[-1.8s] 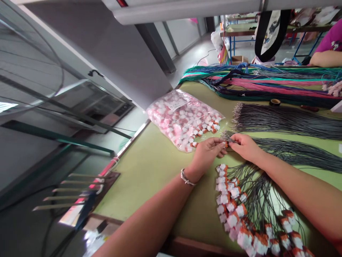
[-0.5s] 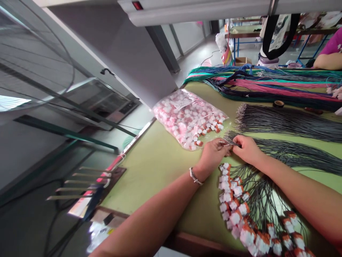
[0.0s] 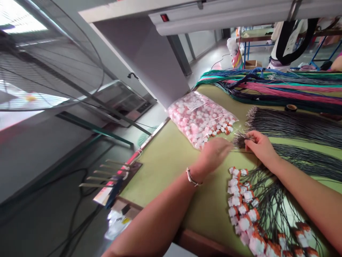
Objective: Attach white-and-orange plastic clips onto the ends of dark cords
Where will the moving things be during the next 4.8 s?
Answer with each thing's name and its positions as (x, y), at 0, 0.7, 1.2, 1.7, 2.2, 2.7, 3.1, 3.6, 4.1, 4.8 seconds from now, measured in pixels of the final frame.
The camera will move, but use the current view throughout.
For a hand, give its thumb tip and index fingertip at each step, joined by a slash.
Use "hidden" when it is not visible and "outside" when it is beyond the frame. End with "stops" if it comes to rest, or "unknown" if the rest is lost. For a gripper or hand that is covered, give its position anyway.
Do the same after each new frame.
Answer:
bunch of dark cords: (247, 138) (246, 143) (242, 149) (248, 141) (247, 146) (246, 149) (245, 151) (246, 150) (249, 138) (251, 140)
white-and-orange plastic clip: hidden (229, 129) (220, 140) (233, 147) (233, 146) (235, 148) (235, 151) (236, 151) (233, 155) (231, 160)
left hand: (231, 148)/(233, 150) (228, 134)/(229, 132) (222, 141)/(223, 138) (232, 145)/(232, 144) (232, 145)/(233, 143) (237, 148)/(236, 147) (241, 147)/(236, 150) (241, 148)/(237, 149) (237, 157)/(235, 159) (233, 137)/(234, 135)
right hand: (244, 142)/(244, 140) (244, 146)/(245, 148) (240, 153)/(240, 154) (243, 144)/(245, 147) (243, 149)/(244, 151) (245, 152)/(244, 151) (243, 154)/(243, 154) (243, 154)/(243, 152) (244, 141)/(244, 144) (244, 142)/(246, 146)

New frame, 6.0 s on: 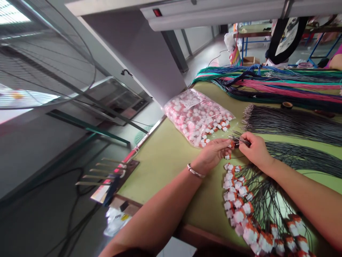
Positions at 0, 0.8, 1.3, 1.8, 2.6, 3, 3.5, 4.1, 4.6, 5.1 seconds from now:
white-and-orange plastic clip: (231, 144) (231, 144) (230, 145) (233, 146) (233, 146) (232, 144) (234, 145) (235, 173) (227, 163) (227, 163)
white-and-orange plastic clip: hidden hidden hidden hidden hidden hidden hidden hidden (211, 129) (231, 144)
left hand: (232, 142)/(233, 143) (233, 142)/(233, 146) (234, 144)/(232, 147) (236, 146)/(234, 148) (237, 145)/(235, 147) (236, 143)/(233, 146) (238, 146)/(235, 149) (238, 171)/(239, 174) (211, 131)/(214, 129) (233, 147)/(235, 145)
right hand: (241, 145)/(241, 145) (241, 145)/(240, 145) (240, 148)/(239, 147) (239, 149)/(238, 148) (238, 150)/(237, 149) (239, 147)/(238, 147) (237, 148)/(238, 149) (239, 137)/(238, 140) (236, 144)/(236, 145) (238, 145)/(238, 146)

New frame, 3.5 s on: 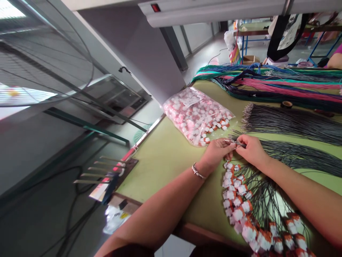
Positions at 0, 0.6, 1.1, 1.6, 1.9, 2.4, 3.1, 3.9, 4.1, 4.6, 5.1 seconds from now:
bunch of dark cords: (241, 144) (244, 134) (241, 141) (241, 141) (241, 138) (243, 140) (241, 144) (241, 143) (241, 144) (241, 144) (239, 150)
white-and-orange plastic clip: (233, 144) (234, 171) (226, 162) stops
white-and-orange plastic clip: hidden hidden (211, 128) (231, 143) (230, 144) (229, 143) (231, 144) (228, 142) (229, 143) (228, 143) (227, 145)
left hand: (238, 145)/(234, 148) (237, 170)/(238, 173) (211, 129)/(213, 128) (233, 146)/(234, 144) (232, 145)/(233, 145) (230, 142)/(232, 140) (230, 144)/(229, 142) (228, 141)/(230, 139) (229, 142)/(230, 141) (229, 143)/(230, 141) (231, 143)/(228, 144)
right hand: (236, 147)/(237, 147) (239, 136)/(238, 139) (236, 143)/(236, 144) (237, 144)/(237, 145) (237, 141)/(240, 147) (239, 143)/(240, 145) (238, 147)/(239, 148) (238, 146)/(240, 148) (238, 147)/(239, 148) (238, 147)/(239, 148) (239, 150)/(237, 150)

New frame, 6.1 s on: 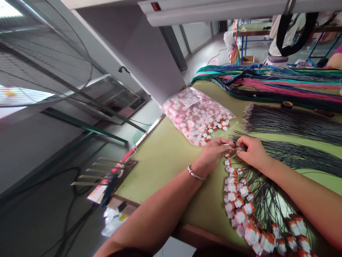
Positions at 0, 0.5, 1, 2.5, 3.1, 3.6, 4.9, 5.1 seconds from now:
white-and-orange plastic clip: (232, 146) (230, 154) hidden hidden hidden hidden hidden hidden
white-and-orange plastic clip: hidden hidden (212, 133) (229, 146) (231, 147) (231, 148) (232, 146) (234, 147)
left hand: (233, 147)/(230, 144) (240, 156)/(237, 155) (212, 137)/(211, 138) (230, 142)/(228, 142) (236, 146)/(231, 147) (235, 143)/(230, 147) (235, 146)/(230, 145) (237, 147)/(232, 146)

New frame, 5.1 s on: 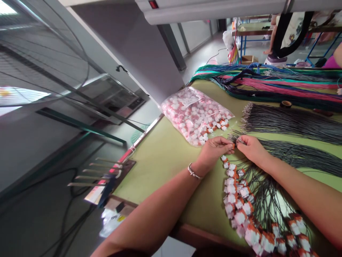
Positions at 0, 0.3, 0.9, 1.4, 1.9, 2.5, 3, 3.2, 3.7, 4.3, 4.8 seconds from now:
bunch of dark cords: (240, 141) (240, 143) (244, 138) (240, 142) (241, 142) (242, 141) (242, 142) (241, 143) (240, 144) (239, 144) (247, 133)
white-and-orange plastic clip: (233, 146) (232, 148) (227, 156) (227, 156) hidden hidden hidden hidden hidden hidden hidden
white-and-orange plastic clip: hidden hidden (208, 135) (214, 134) (229, 149) (228, 143) (228, 143) (229, 144) (231, 146) (232, 147) (234, 168)
left hand: (236, 146)/(231, 146) (238, 150)/(234, 149) (208, 136)/(208, 139) (216, 137)/(219, 135) (233, 145)/(231, 148) (227, 142)/(229, 139) (229, 144)/(227, 140) (231, 145)/(228, 143) (232, 147)/(229, 144) (233, 147)/(230, 144) (240, 166)/(240, 164)
right hand: (238, 145)/(239, 148) (236, 146)/(239, 148) (238, 141)/(238, 143) (233, 143)/(232, 144) (234, 143)/(233, 144) (238, 142)/(238, 146) (238, 144)/(239, 147) (238, 144)/(238, 147) (237, 147)/(236, 148) (237, 147)/(237, 149) (241, 135)/(242, 140)

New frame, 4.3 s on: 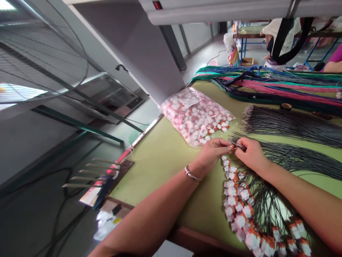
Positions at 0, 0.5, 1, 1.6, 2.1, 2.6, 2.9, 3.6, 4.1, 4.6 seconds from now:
bunch of dark cords: (240, 146) (248, 135) (244, 142) (244, 142) (243, 145) (242, 146) (240, 149) (241, 147) stops
white-and-orange plastic clip: (232, 148) (235, 171) hidden hidden hidden hidden hidden hidden hidden hidden
white-and-orange plastic clip: hidden hidden (212, 132) (226, 145) (229, 146) (229, 146) (229, 149) (233, 147) stops
left hand: (233, 149)/(230, 146) (240, 168)/(241, 166) (212, 139)/(213, 141) (227, 140)/(226, 143) (230, 143)/(228, 144) (231, 143)/(231, 145) (232, 143)/(231, 146) (238, 149)/(236, 148) stops
right hand: (237, 149)/(238, 151) (242, 137)/(242, 142) (239, 145)/(240, 145) (239, 145)/(240, 148) (239, 146)/(240, 151) stops

